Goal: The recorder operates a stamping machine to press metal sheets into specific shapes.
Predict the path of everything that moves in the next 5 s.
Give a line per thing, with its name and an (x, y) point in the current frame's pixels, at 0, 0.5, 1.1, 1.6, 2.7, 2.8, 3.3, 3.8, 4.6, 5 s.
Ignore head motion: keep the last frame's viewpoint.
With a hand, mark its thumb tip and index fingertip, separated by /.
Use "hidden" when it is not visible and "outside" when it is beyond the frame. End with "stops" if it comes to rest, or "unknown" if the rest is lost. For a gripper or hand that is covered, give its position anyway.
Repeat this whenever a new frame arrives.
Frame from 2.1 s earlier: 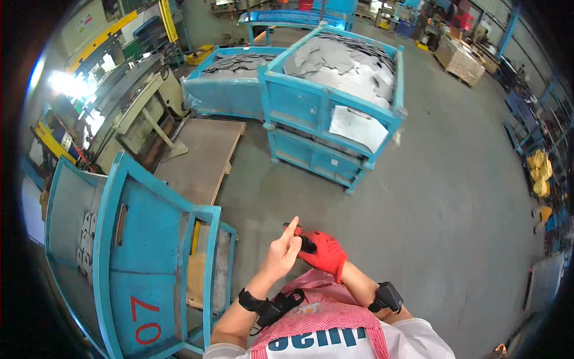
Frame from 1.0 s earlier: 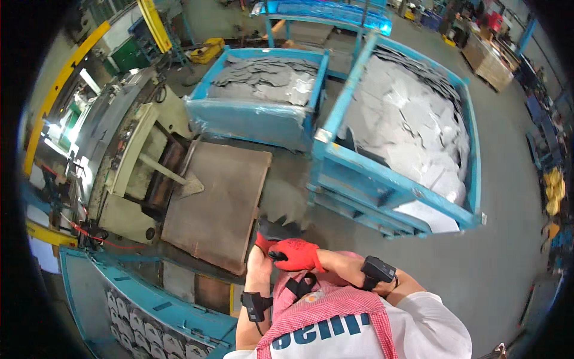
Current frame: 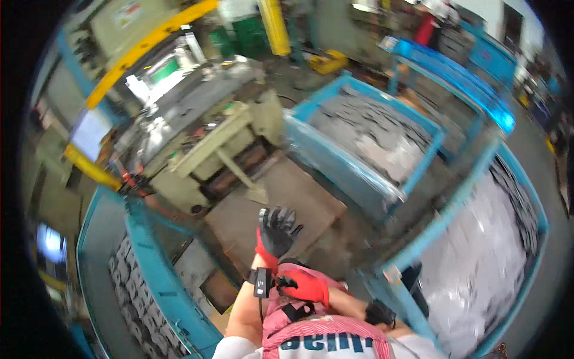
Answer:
left hand: (269, 212)/(280, 205) (255, 162)/(265, 159) (189, 117)/(179, 121) (192, 122)/(187, 117) (289, 98)/(295, 91) (297, 108)/(304, 100) (333, 94)/(333, 98) (353, 108)/(356, 114) (366, 116)/(368, 119) (366, 120)/(367, 121)
right hand: (286, 288)/(281, 280) (272, 210)/(267, 209) (298, 138)/(300, 138) (315, 104)/(314, 105) (306, 119)/(319, 123) (314, 127)/(328, 130) (372, 115)/(371, 120) (377, 117)/(389, 115) (378, 117)/(389, 115) (387, 111)/(394, 114)

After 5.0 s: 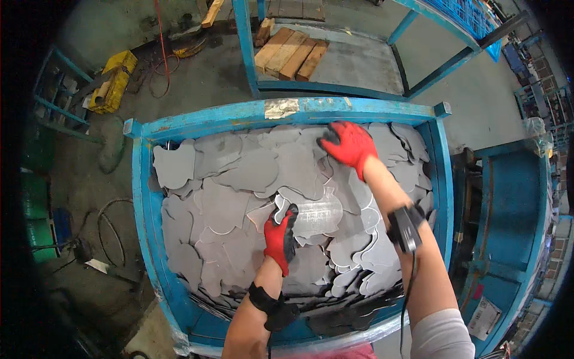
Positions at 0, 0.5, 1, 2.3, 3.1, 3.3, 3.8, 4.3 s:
stack of flat gray metal blanks: (309, 215) (305, 227) (302, 230) (304, 289) (295, 302) (279, 315) outside hidden
left hand: (290, 212)/(289, 206) (285, 228)/(282, 221) (286, 235)/(281, 228) (286, 306)/(287, 299) (288, 321)/(281, 311) (274, 330)/(271, 319) outside unknown
right hand: (319, 145)/(331, 129) (314, 165)/(331, 144) (322, 163)/(333, 140) (330, 266)/(355, 236) (338, 286)/(330, 286) (325, 303)/(320, 305) outside unknown

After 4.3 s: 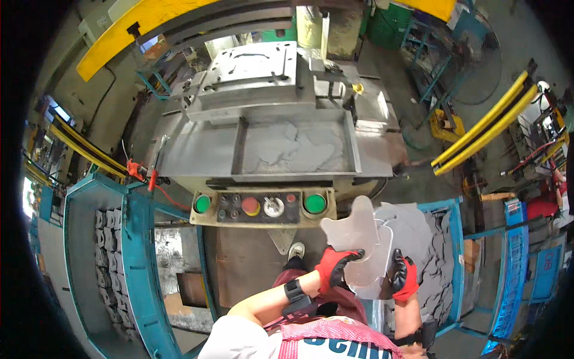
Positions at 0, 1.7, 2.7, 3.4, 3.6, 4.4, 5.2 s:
stack of flat gray metal blanks: (372, 242) (298, 154) (354, 157) stops
left hand: (358, 258)/(359, 252) (298, 174)/(296, 154) (400, 252)/(397, 251) (412, 235)/(411, 240) (416, 238)/(414, 241) (408, 239)/(408, 237) (407, 243)/(406, 238)
right hand: (392, 262)/(390, 264) (393, 234)/(394, 224) (403, 290)/(400, 292) (438, 254)/(447, 257) (443, 248)/(451, 250) (439, 236)/(447, 241) (437, 252)/(446, 257)

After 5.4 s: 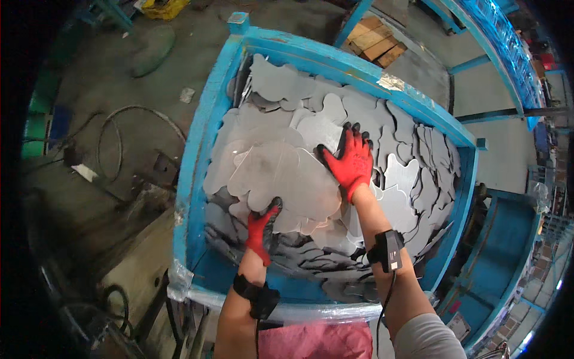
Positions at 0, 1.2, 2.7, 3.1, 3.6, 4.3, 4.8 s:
stack of flat gray metal blanks: (283, 180) (265, 236) (261, 238) (262, 249) (310, 349) hidden hidden
left hand: (277, 205)/(268, 194) (254, 261)/(254, 254) (248, 271)/(244, 260) (259, 288)/(257, 278) outside/(304, 358) unknown
right hand: (324, 150)/(353, 127) (319, 243)/(322, 230) (287, 243)/(285, 235) (316, 258)/(310, 255) (392, 322)/(382, 319) unknown

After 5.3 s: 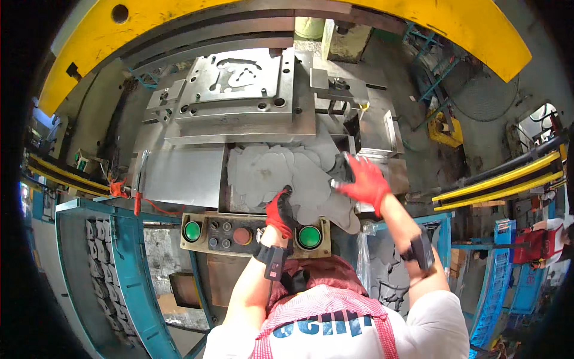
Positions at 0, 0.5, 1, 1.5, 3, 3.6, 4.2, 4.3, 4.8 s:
left hand: (289, 189)/(291, 188) (262, 187)/(255, 186) (268, 208)/(259, 172) (224, 182)/(223, 156) (405, 285)/(402, 277) (403, 284)/(404, 276) (392, 290)/(389, 284) (391, 289)/(388, 284) (390, 285)/(387, 283)
right hand: (337, 187)/(349, 158) (339, 200)/(328, 176) (326, 214)/(331, 185) (334, 221)/(355, 205) (411, 312)/(414, 317) (406, 294)/(413, 299) (406, 306)/(409, 314) (404, 297)/(410, 304) (418, 300)/(427, 303)

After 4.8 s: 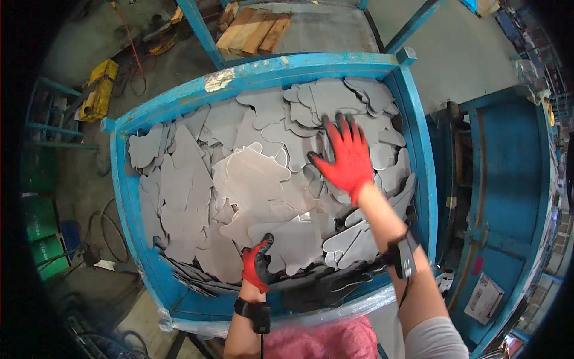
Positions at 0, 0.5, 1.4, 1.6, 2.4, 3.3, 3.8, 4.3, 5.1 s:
stack of flat gray metal blanks: (285, 241) (289, 242) (281, 228) (287, 225) (297, 239) (279, 234) (275, 254) (250, 305) hidden
left hand: (270, 244)/(270, 241) (276, 252)/(274, 244) (274, 253)/(274, 249) (256, 247)/(266, 238) (283, 253)/(267, 244) (270, 243)/(268, 233) (273, 273)/(268, 261) (248, 328)/(243, 310) unknown
right hand: (317, 158)/(333, 120) (321, 127)/(322, 91) (294, 249)/(281, 227) (290, 261)/(282, 237) (334, 110)/(322, 90) (299, 246)/(305, 213) (293, 243)/(311, 223) (269, 309)/(287, 287) unknown

